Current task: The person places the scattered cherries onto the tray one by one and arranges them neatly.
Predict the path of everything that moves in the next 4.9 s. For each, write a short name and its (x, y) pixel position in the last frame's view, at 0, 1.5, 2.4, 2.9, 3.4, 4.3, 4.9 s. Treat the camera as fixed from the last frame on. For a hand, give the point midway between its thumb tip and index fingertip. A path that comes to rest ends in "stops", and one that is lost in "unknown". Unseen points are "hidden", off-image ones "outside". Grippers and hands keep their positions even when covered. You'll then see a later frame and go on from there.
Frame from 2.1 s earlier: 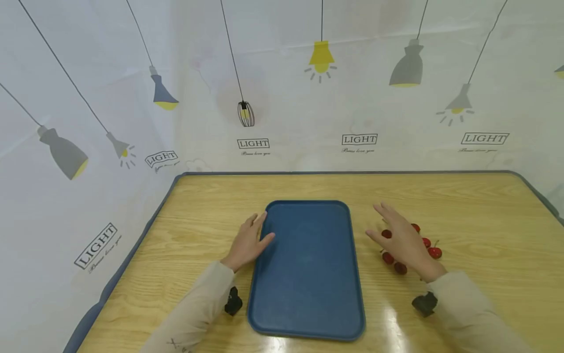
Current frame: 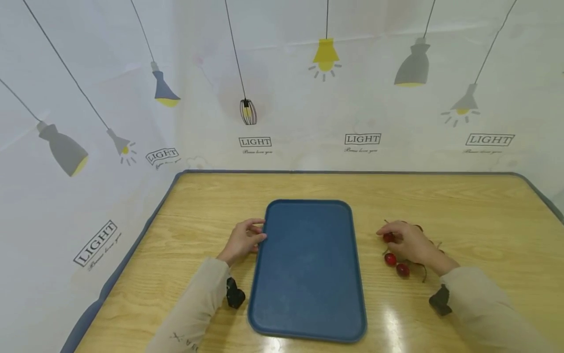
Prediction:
red cherry: (389, 237) (391, 247) (388, 246) (389, 244) (392, 242) (392, 247) (392, 250)
right hand: (378, 236) (377, 248) (373, 248) (373, 245) (373, 239) stops

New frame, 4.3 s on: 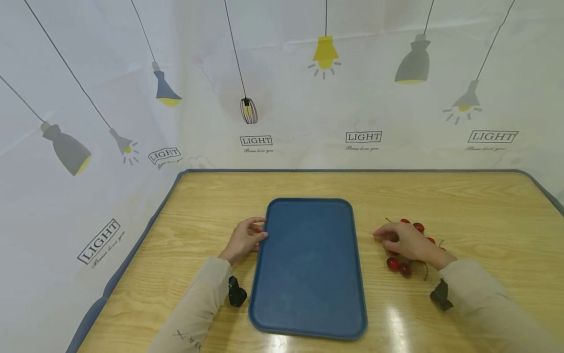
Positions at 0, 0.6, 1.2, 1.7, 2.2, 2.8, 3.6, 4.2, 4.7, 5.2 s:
red cherry: (393, 245) (393, 248) (379, 245) (357, 240) (321, 235) (296, 228) (285, 232) (281, 235) stops
right hand: (374, 235) (373, 233) (369, 227) (348, 222) (314, 217) (292, 211) (283, 215) (282, 220) stops

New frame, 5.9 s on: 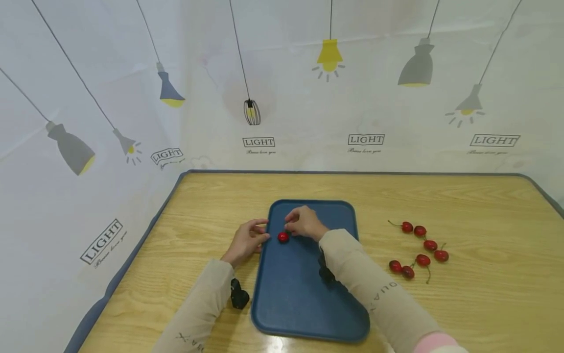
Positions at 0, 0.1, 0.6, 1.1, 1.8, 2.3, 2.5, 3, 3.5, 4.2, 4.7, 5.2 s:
right hand: (286, 222) (286, 221) (293, 218) (317, 218) (367, 211) (383, 206) (386, 208) (385, 216) (384, 219) (382, 221) stops

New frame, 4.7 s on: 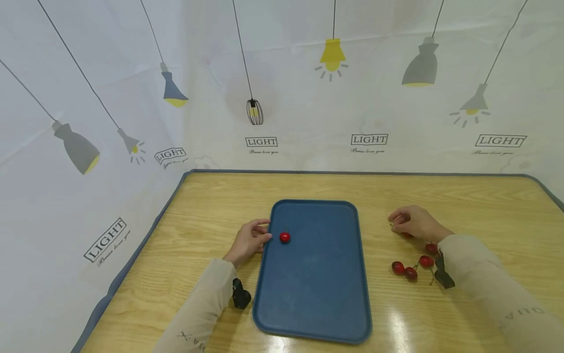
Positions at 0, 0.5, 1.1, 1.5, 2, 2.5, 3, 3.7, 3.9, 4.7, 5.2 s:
red cherry: hidden hidden hidden (408, 238) (407, 236) (402, 235) (392, 234) (380, 229) (377, 227) (353, 228) (327, 229)
right hand: (385, 221) (385, 224) (387, 226) (387, 226) (385, 225) (384, 221) (382, 216) (374, 212) (372, 211) (346, 211) (320, 211)

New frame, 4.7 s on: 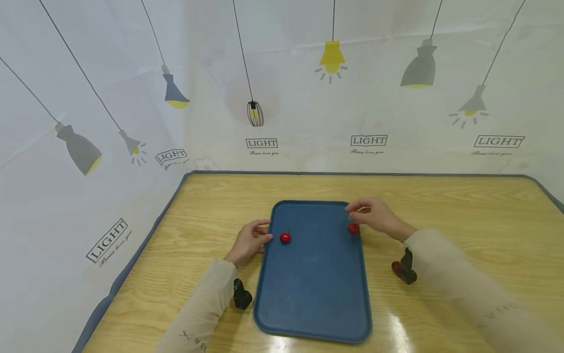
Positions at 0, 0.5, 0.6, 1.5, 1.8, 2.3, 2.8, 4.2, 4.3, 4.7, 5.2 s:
red cherry: (353, 228) (327, 229) (323, 228) (303, 236) stops
right hand: (346, 211) (320, 211) (316, 210) (300, 218) (300, 223) (300, 223) (298, 223) (305, 217) (308, 215) (332, 213) (373, 215)

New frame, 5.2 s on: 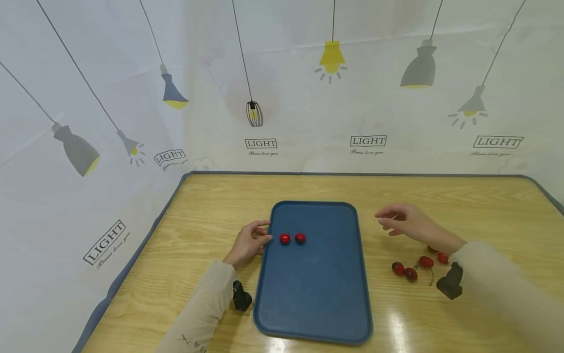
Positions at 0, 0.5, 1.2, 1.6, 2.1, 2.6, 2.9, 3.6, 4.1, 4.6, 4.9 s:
red cherry: (443, 258) (443, 258) (443, 258) (443, 258) (445, 258) (445, 258) (450, 260) (454, 262) (448, 255) (432, 243) (414, 239)
right hand: (373, 216) (413, 217) (435, 229) (435, 237) (436, 241) (433, 241) (434, 242) (436, 240) (435, 231) (424, 221) (407, 219)

